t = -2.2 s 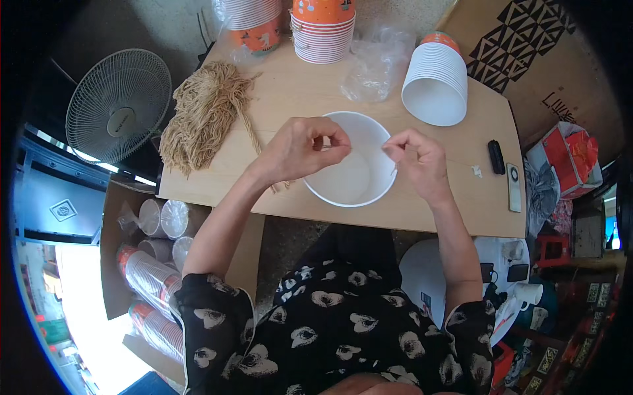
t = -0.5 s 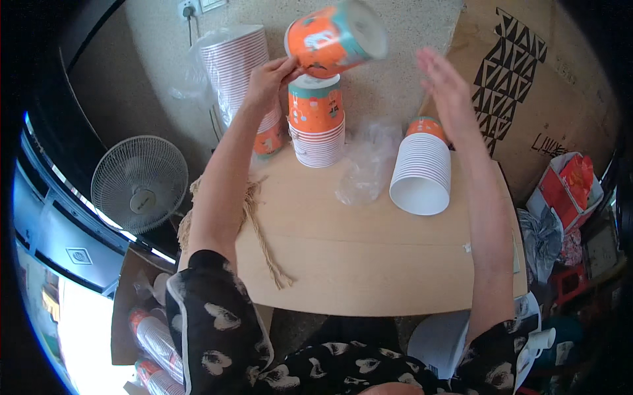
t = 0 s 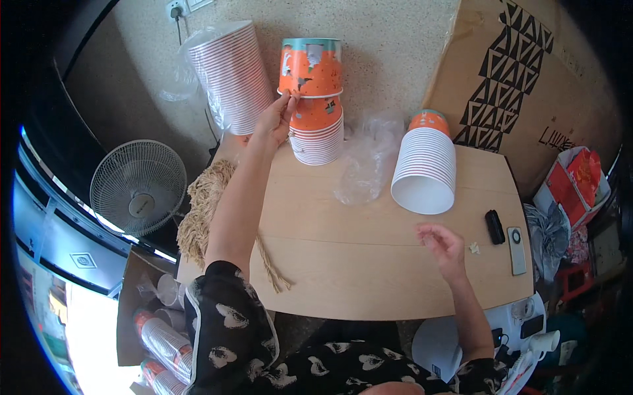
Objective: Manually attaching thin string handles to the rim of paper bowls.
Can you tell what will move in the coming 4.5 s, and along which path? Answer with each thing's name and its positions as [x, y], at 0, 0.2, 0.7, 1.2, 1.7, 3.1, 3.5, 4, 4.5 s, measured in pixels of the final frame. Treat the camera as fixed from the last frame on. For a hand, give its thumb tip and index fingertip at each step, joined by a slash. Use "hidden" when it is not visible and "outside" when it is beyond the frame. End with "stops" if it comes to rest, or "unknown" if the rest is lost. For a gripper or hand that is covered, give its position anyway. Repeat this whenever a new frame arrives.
orange printed paper bowl: [311, 68] [302, 78] [309, 92] [318, 94] [309, 116] stops
orange printed paper bowl: [422, 193] [422, 193] [422, 193] [422, 193] [422, 193] [374, 282] [388, 276] [378, 285] [379, 285]
left hand: [281, 92]/[288, 92] [278, 105]/[282, 112] [316, 87]/[304, 73] [326, 101]/[316, 83] [400, 181]/[394, 175] [355, 262]/[362, 245] [358, 264]/[367, 248] [370, 254]/[376, 246] [372, 252]/[376, 248]
right hand: [426, 239]/[421, 228] [420, 259]/[414, 255] [409, 282]/[405, 279] [410, 280]/[407, 276] [442, 206]/[446, 209] [389, 320]/[414, 260] [404, 318]/[426, 253] [393, 327]/[417, 259] [394, 328]/[419, 262]

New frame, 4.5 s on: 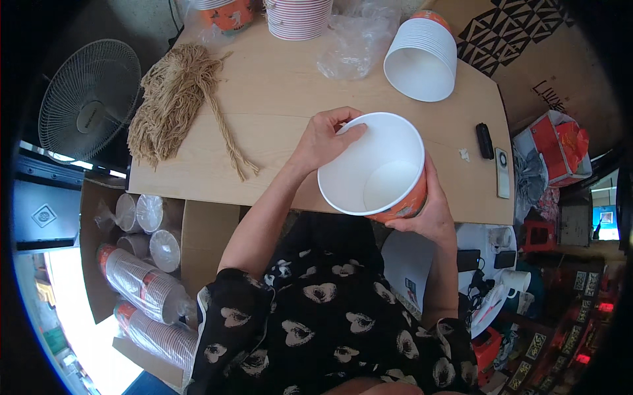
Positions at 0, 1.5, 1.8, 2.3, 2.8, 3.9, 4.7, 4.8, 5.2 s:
orange printed paper bowl: [374, 166] [343, 117] [343, 117] [343, 117] [343, 117] [364, 121] [387, 120] stops
thin tan string: hidden hidden [242, 207] [290, 209] hidden [356, 227] [370, 211] [373, 211] [385, 197]
left hand: [363, 129]/[367, 126] [229, 177]/[225, 175] [256, 235]/[252, 232] [312, 257]/[317, 249] [361, 261]/[360, 256] [340, 168]/[354, 153] [352, 162]/[351, 158] [353, 159]/[353, 156] [373, 162]/[373, 149]
right hand: [388, 224]/[418, 148] [358, 201]/[363, 179] [306, 222]/[299, 213] [326, 254]/[326, 247] [364, 261]/[368, 243] [352, 179]/[359, 181] [370, 175]/[373, 170] [374, 174]/[377, 166] [377, 159]/[376, 153]

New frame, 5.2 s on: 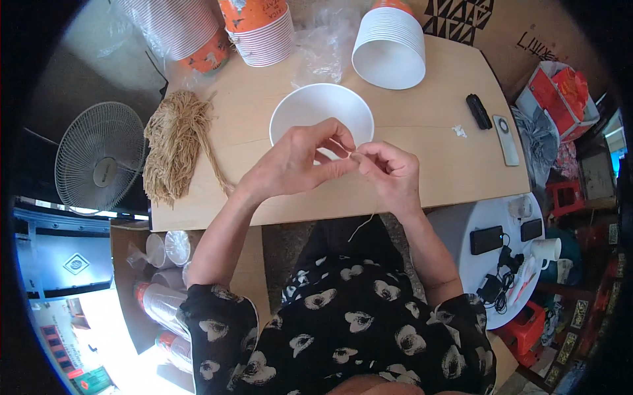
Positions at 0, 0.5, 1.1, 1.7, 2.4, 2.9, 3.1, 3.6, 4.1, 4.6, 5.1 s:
thin tan string: [371, 193] [389, 181] [397, 167] [396, 149] [393, 144] [392, 147] [391, 147] [386, 147] [381, 148] [383, 147] [388, 149]
left hand: [349, 162]/[347, 150] [364, 153]/[365, 142] [382, 149]/[384, 148] [383, 155]/[387, 153] [381, 152]/[386, 134] [379, 152]/[379, 148] [378, 150]/[374, 148] [374, 151]/[373, 147] [374, 151]/[375, 146] [374, 154]/[375, 145] [372, 145]/[374, 145]
right hand: [356, 159]/[355, 153] [374, 139]/[368, 136] [400, 161]/[393, 135] [406, 151]/[403, 142] [391, 145]/[388, 139] [388, 154]/[385, 148] [386, 155]/[385, 151] [382, 153]/[378, 151] [386, 147]/[381, 152] [393, 144]/[382, 151] [401, 140]/[390, 143]

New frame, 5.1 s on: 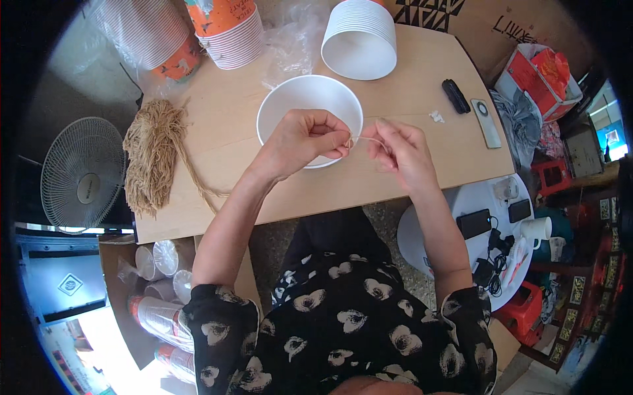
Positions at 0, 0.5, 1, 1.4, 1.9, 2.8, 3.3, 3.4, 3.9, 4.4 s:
left hand: [345, 137]/[347, 137] [350, 141]/[351, 138] [349, 143]/[349, 139] [349, 143]/[351, 138] [350, 144]/[349, 141] [348, 144]/[348, 142] [349, 145]/[348, 142] [349, 146]/[349, 140] [351, 147]/[351, 143] [357, 152]/[356, 136]
right hand: [374, 129]/[363, 134] [359, 138]/[353, 134] [362, 142]/[357, 141] [362, 140]/[357, 139] [364, 140]/[357, 139] [362, 142]/[361, 140] [367, 136]/[361, 138] [364, 136]/[359, 139] [367, 137]/[364, 136] [375, 131]/[371, 129]

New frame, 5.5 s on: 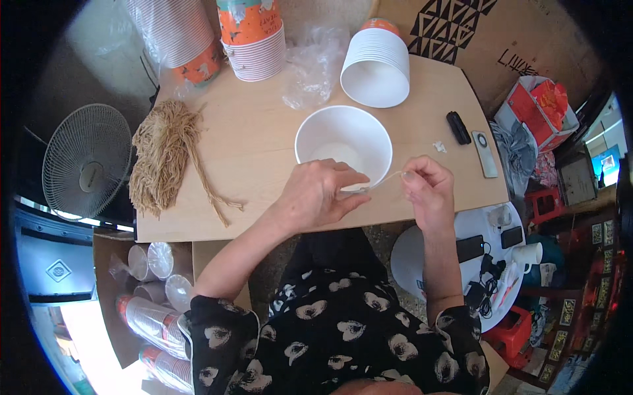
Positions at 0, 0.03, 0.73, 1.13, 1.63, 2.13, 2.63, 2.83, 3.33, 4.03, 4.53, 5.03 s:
orange printed paper bowl: [343, 149] [343, 148] [301, 152] [298, 136] [298, 136] [298, 136] [317, 147] [315, 147] [309, 151] stops
thin tan string: [390, 178] [390, 177] [344, 213] [324, 193] [302, 174] [293, 178] [280, 159] [278, 158] [279, 162] [280, 169] [282, 170] [286, 167]
left hand: [361, 194]/[360, 188] [362, 195]/[360, 187] [297, 113]/[316, 105] [342, 151]/[353, 133] [328, 247]/[331, 239] [308, 243]/[310, 236] [296, 206]/[293, 200] [304, 203]/[300, 198] [304, 208]/[302, 201] [311, 223]/[310, 215] [309, 218]/[306, 211] [304, 201]/[300, 199]
right hand: [407, 174]/[407, 171] [405, 175]/[406, 173] [388, 243]/[388, 241] [353, 240]/[350, 245] [343, 243]/[340, 245] [347, 220]/[348, 213] [329, 185]/[327, 178] [326, 188]/[326, 181] [324, 201]/[315, 185] [320, 210]/[326, 212] [324, 208]/[326, 204] [337, 186]/[333, 175]

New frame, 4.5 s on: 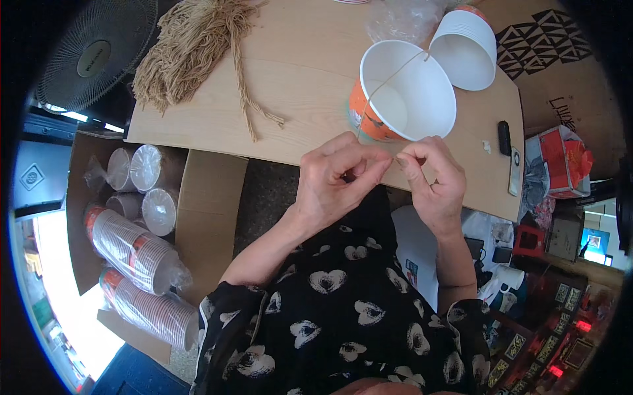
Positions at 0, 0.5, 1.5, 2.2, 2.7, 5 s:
thin tan string: [370, 97] [370, 97] [371, 98] [373, 101] [376, 100] [407, 94]
left hand: [381, 163]/[383, 154] [375, 142]/[372, 138] [376, 141]/[373, 136] [386, 175]/[386, 164] [375, 152]/[372, 144] [392, 78]/[401, 64]
right hand: [402, 158]/[409, 156] [424, 141]/[430, 129] [413, 135]/[413, 119] [402, 167]/[406, 169] [408, 150]/[414, 149] [407, 114]/[407, 109]

